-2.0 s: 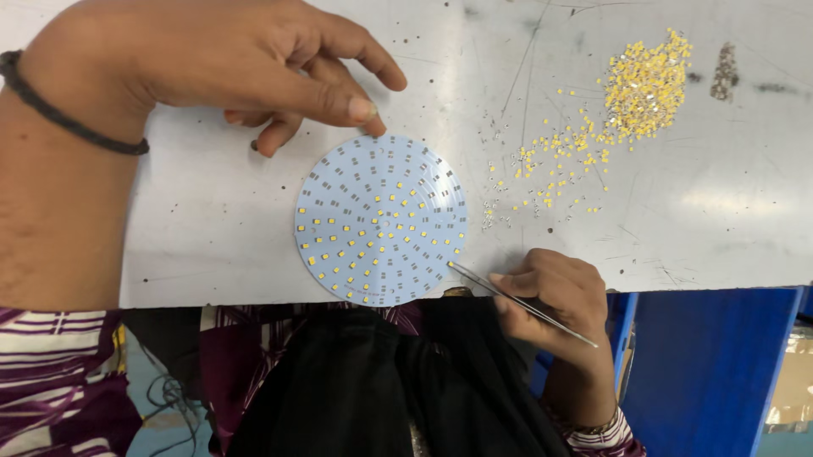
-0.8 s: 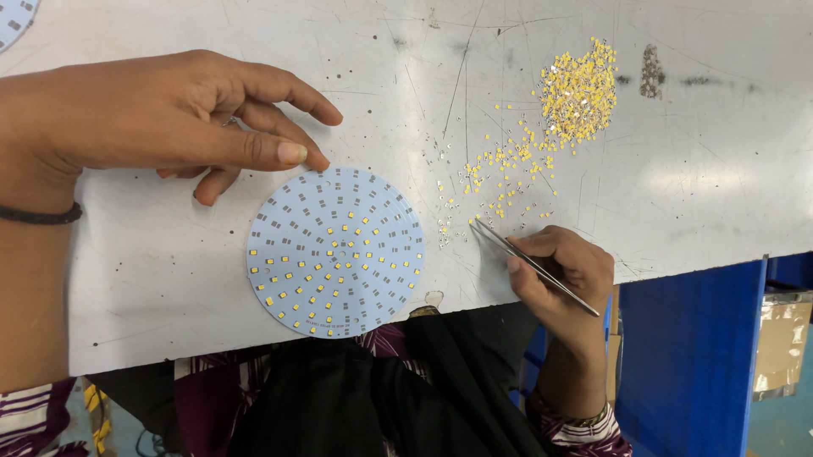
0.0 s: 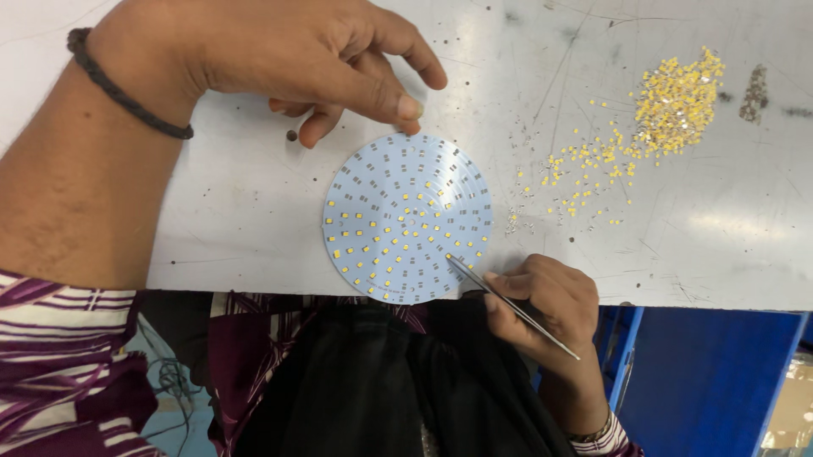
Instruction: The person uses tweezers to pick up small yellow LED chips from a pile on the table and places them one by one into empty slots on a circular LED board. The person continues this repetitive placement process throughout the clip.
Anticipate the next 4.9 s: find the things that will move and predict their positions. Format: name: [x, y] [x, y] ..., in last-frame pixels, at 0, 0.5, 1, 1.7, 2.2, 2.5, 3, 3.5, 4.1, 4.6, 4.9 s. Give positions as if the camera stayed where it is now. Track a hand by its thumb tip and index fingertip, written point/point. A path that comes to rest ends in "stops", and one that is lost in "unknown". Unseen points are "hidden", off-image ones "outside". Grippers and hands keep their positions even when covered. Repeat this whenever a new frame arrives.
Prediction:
metal tweezers: [514, 307] [605, 272] [606, 269] [601, 266] [531, 302] [593, 291] [575, 269] [507, 305] [592, 281] [590, 290] [583, 276]
left hand: [400, 119]/[418, 72] [416, 121]/[425, 83] [421, 120]/[429, 77] [422, 125]/[430, 75] [402, 112]/[419, 68] [413, 114]/[436, 68] [416, 118]/[438, 69] [402, 119]/[434, 74] [410, 111]/[443, 71] [420, 118]/[421, 79] [418, 117]/[426, 74]
right hand: [481, 288]/[501, 287] [582, 256]/[588, 250] [584, 250]/[591, 245] [580, 246]/[588, 242] [499, 289]/[518, 283] [551, 269]/[564, 265] [548, 258]/[563, 251] [479, 285]/[498, 282] [559, 244]/[565, 242] [568, 262]/[582, 260] [562, 253]/[572, 252]

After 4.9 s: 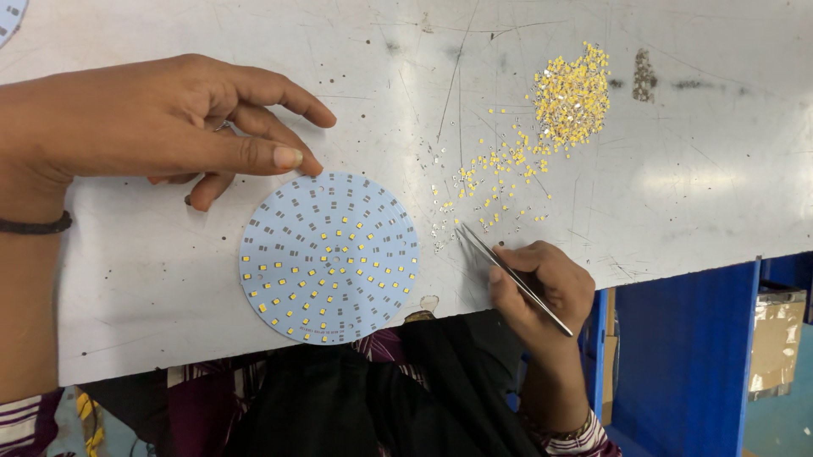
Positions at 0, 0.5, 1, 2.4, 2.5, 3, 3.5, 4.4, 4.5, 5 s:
metal tweezers: [516, 281] [456, 299] [372, 296] [505, 251] [507, 258] [473, 329] [423, 328] [508, 259] [508, 258] [488, 303]
left hand: [313, 166]/[325, 119] [279, 173]/[318, 115] [277, 178]/[305, 123] [324, 171]/[340, 117] [313, 176]/[333, 121] [293, 163]/[323, 114] [286, 157]/[304, 118] [305, 171]/[318, 121] [304, 170]/[317, 121] [271, 163]/[308, 123]
right hand: [492, 263]/[503, 259] [429, 281]/[447, 280] [346, 284]/[356, 272] [482, 238]/[493, 228] [479, 245]/[486, 237] [443, 309]/[460, 300] [398, 310]/[418, 305] [489, 240]/[499, 234] [487, 241]/[500, 234] [458, 278]/[472, 278]

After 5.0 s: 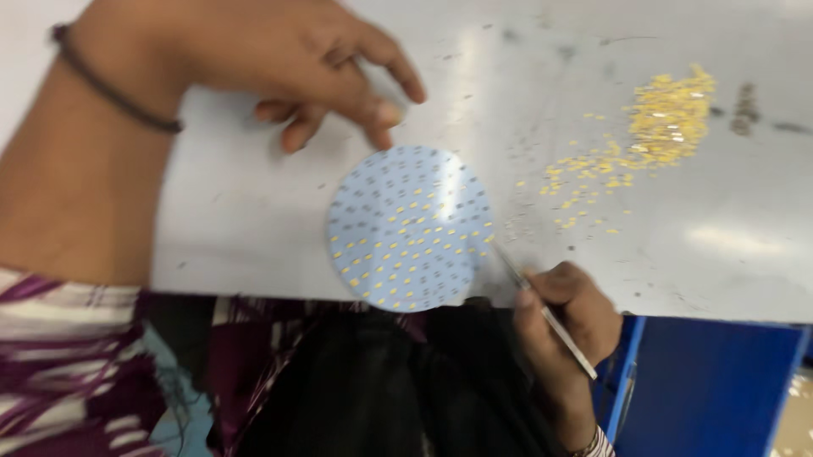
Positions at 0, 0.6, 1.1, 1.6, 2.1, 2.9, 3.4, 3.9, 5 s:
metal tweezers: [544, 311] [475, 328] [542, 320] [664, 242] [688, 249] [605, 219] [501, 181] [653, 117] [598, 201]
left hand: [379, 124]/[410, 96] [389, 120]/[397, 85] [394, 118]/[399, 85] [396, 99]/[405, 63] outside [65, 130]/[36, 102] unknown
right hand: [518, 280]/[531, 283] [459, 303]/[476, 307] [534, 302]/[531, 298] [684, 263]/[657, 274] [684, 233]/[675, 231] [591, 196]/[584, 192] [480, 183]/[498, 172] [644, 115]/[669, 46] [620, 184]/[579, 149]

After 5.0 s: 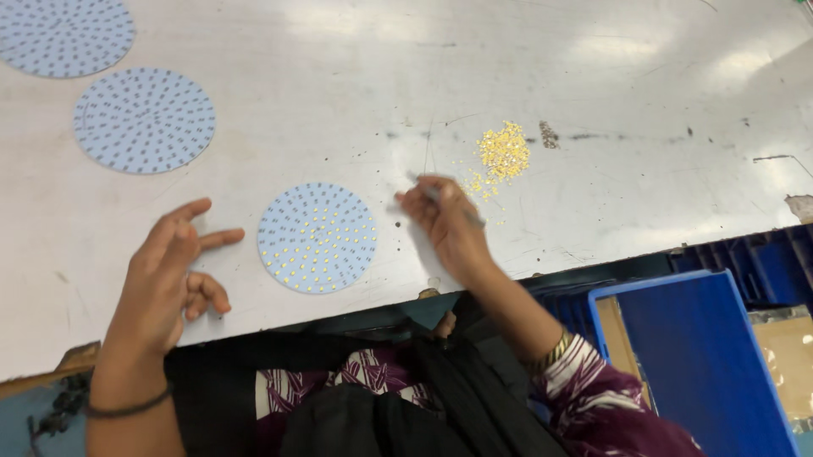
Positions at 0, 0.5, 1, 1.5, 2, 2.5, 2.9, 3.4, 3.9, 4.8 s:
metal tweezers: [450, 203] [418, 184] [449, 254] [566, 93] [537, 127] [532, 145] [496, 215] [549, 183] [472, 254] [481, 334]
pile of yellow LED chips: [503, 154] [503, 154] [503, 154] [503, 154] [503, 154] [503, 154] [437, 186] [445, 195] [438, 197] [438, 200]
left hand: [182, 219]/[205, 208] [222, 270]/[234, 246] [234, 119]/[255, 140] [267, 133]/[284, 154] [286, 156]/[302, 168] [291, 164]/[298, 176] [283, 177]/[301, 182] [292, 188]/[302, 191] [304, 198]/[323, 192] [307, 209]/[328, 199]
right hand: [449, 187]/[422, 183] [401, 172]/[403, 155] [433, 264]/[413, 250] [567, 72]/[546, 75] [531, 109]/[509, 112] [526, 123]/[506, 122] [499, 203]/[477, 192] [571, 170]/[543, 161] [464, 248]/[452, 239] [456, 336]/[448, 309]

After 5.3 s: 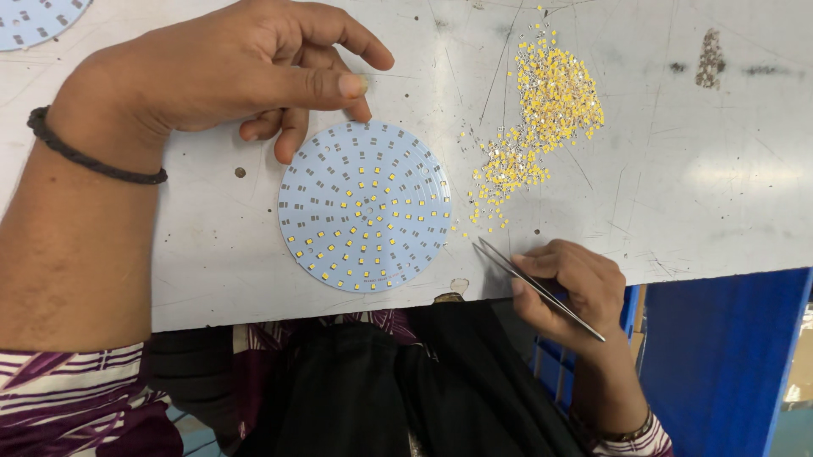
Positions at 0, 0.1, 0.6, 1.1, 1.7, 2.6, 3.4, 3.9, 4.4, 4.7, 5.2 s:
metal tweezers: [540, 289] [534, 284] [531, 278] [441, 328] [457, 315] [496, 287] [537, 271] [542, 261] [532, 267] [530, 265] [514, 277]
left hand: [355, 84]/[379, 60] [353, 86]/[380, 63] [355, 89]/[379, 60] [350, 88]/[360, 57] [348, 88]/[366, 59] [347, 88]/[364, 55] [344, 92]/[370, 60] stops
right hand: [510, 272]/[526, 263] [508, 274]/[523, 262] [502, 271]/[515, 259] [421, 306]/[440, 301] [437, 296]/[452, 289] [466, 277]/[476, 260] [502, 254]/[515, 249] [516, 245]/[525, 237] [502, 257]/[515, 248] [500, 256]/[515, 247] [484, 269]/[493, 254]

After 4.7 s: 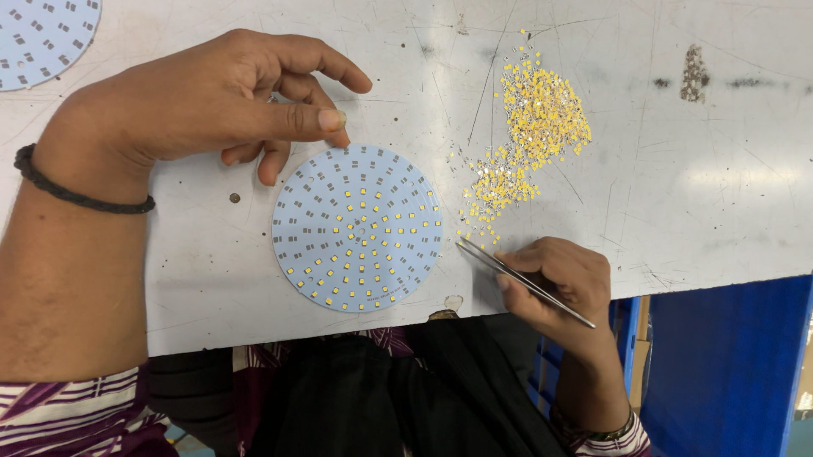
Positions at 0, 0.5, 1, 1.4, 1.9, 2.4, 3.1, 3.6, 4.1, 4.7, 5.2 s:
metal tweezers: [526, 283] [510, 295] [495, 297] [551, 279] [538, 274] [511, 284] [536, 276] [532, 275] [533, 281] [494, 312] [528, 289]
right hand: [495, 274]/[510, 264] [479, 287]/[489, 272] [465, 289]/[477, 277] [520, 270]/[529, 261] [508, 268]/[525, 259] [483, 282]/[489, 267] [506, 273]/[521, 260] [503, 272]/[515, 259] [503, 274]/[512, 262] [464, 300]/[480, 293] [501, 275]/[518, 267]

